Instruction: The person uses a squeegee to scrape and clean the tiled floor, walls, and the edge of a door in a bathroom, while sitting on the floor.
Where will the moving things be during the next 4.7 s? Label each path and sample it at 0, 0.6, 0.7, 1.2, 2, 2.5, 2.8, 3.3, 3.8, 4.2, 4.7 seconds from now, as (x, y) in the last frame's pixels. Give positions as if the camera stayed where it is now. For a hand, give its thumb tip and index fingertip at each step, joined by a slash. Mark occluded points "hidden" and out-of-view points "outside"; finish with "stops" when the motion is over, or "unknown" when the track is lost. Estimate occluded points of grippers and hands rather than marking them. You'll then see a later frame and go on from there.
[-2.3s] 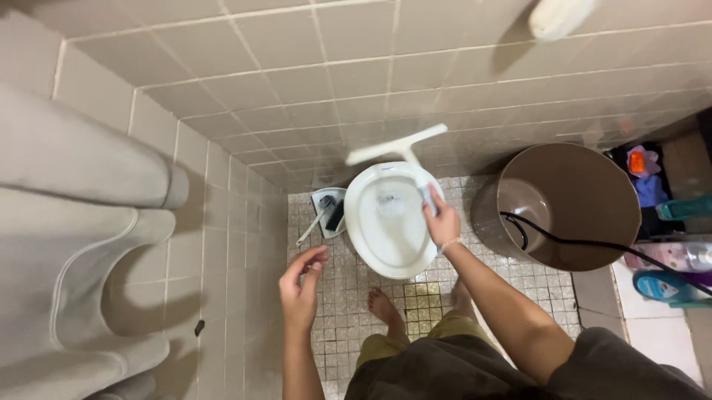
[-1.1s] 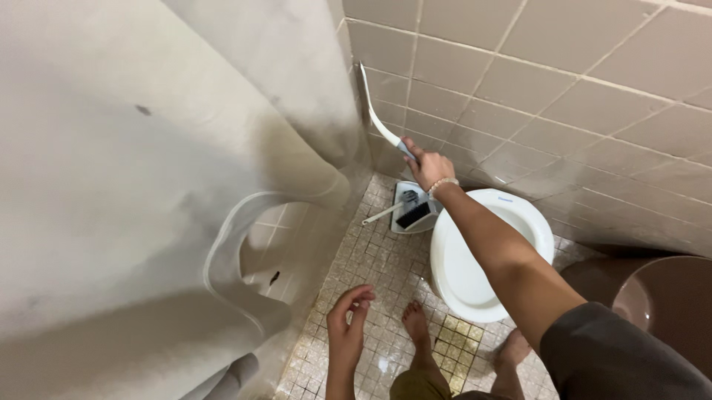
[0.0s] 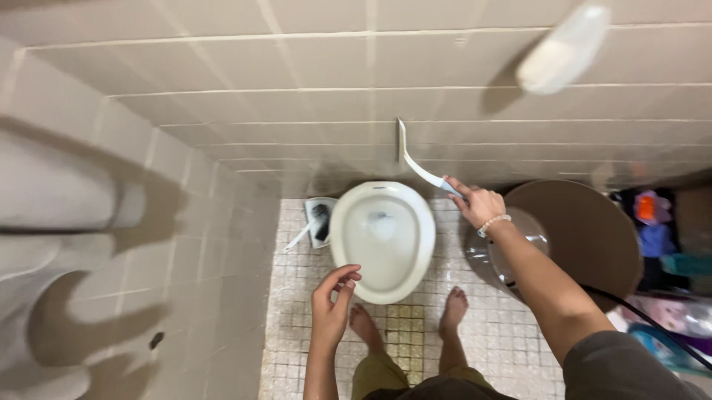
white squeegee with gray grip: (408, 160) (490, 161) (493, 162) (368, 166) (286, 148) (381, 150) (444, 160) (486, 168) (387, 187) (274, 189) (251, 183)
left hand: (351, 282)/(358, 268) (408, 272)/(415, 257) (405, 272)/(412, 258) (361, 283)/(367, 267) (277, 316)/(280, 298) (331, 286)/(336, 269) (383, 274)/(390, 258) (418, 269)/(426, 254) (376, 280)/(383, 265) (293, 311)/(295, 295) (285, 308)/(286, 295)
right hand: (450, 197)/(446, 177) (524, 202)/(524, 181) (527, 203)/(526, 182) (415, 205)/(407, 182) (330, 187)/(318, 164) (421, 192)/(414, 170) (481, 205)/(477, 182) (525, 211)/(522, 189) (437, 220)/(429, 199) (319, 213)/(309, 194) (287, 208)/(277, 190)

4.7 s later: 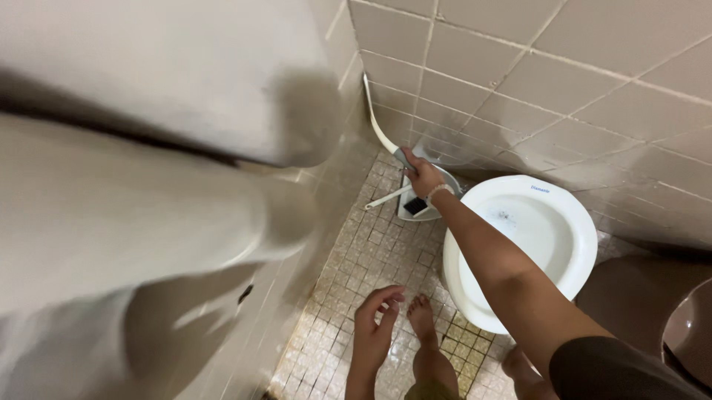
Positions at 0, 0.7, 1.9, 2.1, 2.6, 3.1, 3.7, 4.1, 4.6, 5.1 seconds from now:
white squeegee with gray grip: (376, 128) (433, 143) (615, 241) (606, 255) (650, 256) (601, 253) outside outside (691, 249) (627, 243)
left hand: (397, 305)/(403, 289) (420, 294)/(427, 280) (549, 329)/(563, 320) (581, 339)/(599, 332) (601, 361)/(618, 358) (571, 353)/(585, 353) (563, 348)/(577, 346) (567, 347)/(581, 345) (566, 341)/(580, 339) (549, 327)/(562, 325)
right hand: (406, 172)/(403, 147) (474, 186)/(473, 167) (640, 303)/(645, 294) (622, 326)/(627, 312) (627, 311)/(618, 303) (592, 296)/(581, 297) (709, 316)/outside outside (679, 292)/(679, 289) (618, 264)/(621, 264)

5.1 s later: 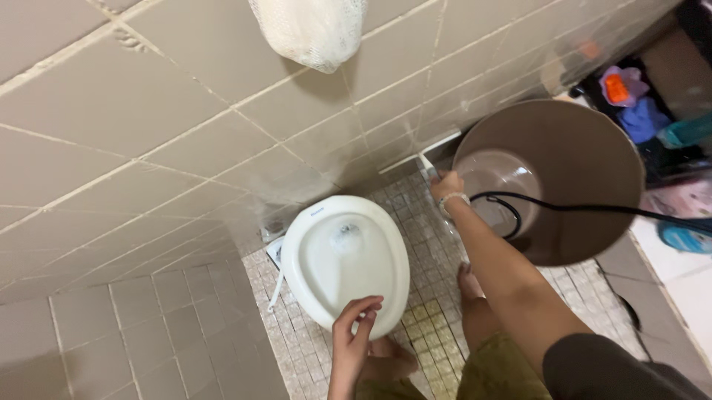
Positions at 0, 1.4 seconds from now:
white squeegee with gray grip: (423, 158) (447, 261)
left hand: (372, 314)/(380, 300) (374, 359)/(387, 346)
right hand: (432, 177)/(437, 173) (468, 318)/(471, 297)

